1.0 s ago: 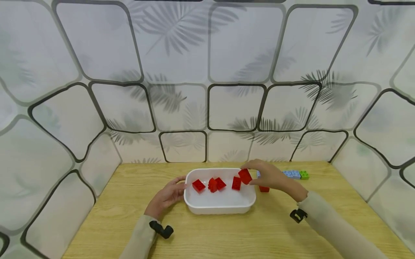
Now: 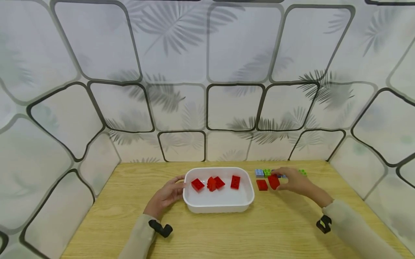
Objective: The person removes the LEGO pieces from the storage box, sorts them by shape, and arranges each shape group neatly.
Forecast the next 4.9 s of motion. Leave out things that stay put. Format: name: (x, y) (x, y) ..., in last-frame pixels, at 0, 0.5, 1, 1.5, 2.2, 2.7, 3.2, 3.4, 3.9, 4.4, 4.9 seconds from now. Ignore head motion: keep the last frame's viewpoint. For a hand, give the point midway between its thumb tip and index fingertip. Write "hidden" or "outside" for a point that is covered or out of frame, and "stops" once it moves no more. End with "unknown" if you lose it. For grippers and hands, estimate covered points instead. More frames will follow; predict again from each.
right hand: (273, 181) (274, 186) (275, 187) (273, 186) (271, 185) (271, 184) (269, 177) (263, 173) (235, 173) (216, 183) (212, 185)

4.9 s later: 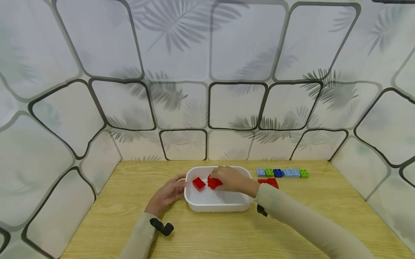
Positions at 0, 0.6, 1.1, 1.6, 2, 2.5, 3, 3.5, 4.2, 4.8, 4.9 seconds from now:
red LEGO brick: (213, 183) (212, 183) (212, 181) (218, 176) (233, 172) (261, 170) (281, 176) (286, 185) (287, 185) (283, 184) (284, 184)
right hand: (214, 184) (211, 182) (211, 182) (218, 177) (233, 173) (261, 171) (280, 177) (284, 184) (285, 186) (282, 184) (282, 184)

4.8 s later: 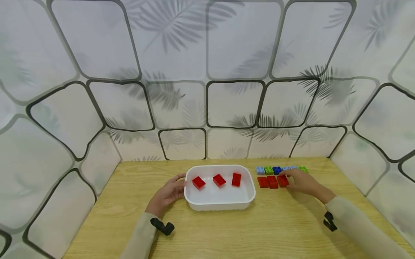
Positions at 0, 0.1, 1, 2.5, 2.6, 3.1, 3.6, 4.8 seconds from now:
right hand: (282, 181) (282, 181) (281, 182) (244, 169) (239, 170) (223, 177) (216, 181) (220, 184)

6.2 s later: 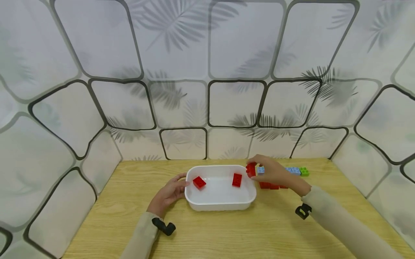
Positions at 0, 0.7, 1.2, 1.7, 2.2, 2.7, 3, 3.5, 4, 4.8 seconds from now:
red LEGO brick: (251, 170) (289, 172) (296, 179) (297, 183) stops
right hand: (249, 171) (286, 172) (293, 178) (293, 183) stops

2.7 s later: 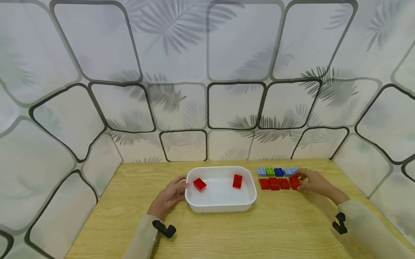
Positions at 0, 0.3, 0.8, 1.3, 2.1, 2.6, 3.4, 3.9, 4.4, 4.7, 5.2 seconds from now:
right hand: (294, 183) (294, 183) (294, 184) (293, 183) (293, 183) (293, 184) (281, 171) (252, 167) (224, 173) (212, 178) (201, 181)

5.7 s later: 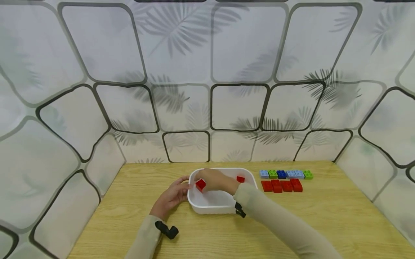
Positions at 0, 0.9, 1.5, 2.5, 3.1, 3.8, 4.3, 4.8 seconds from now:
red LEGO brick: (201, 185) (202, 187) (206, 188) (221, 181) (242, 172) (291, 171) (305, 179) (309, 187)
right hand: (199, 187) (201, 187) (205, 188) (220, 184) (240, 173) (289, 169) (302, 179) (307, 186)

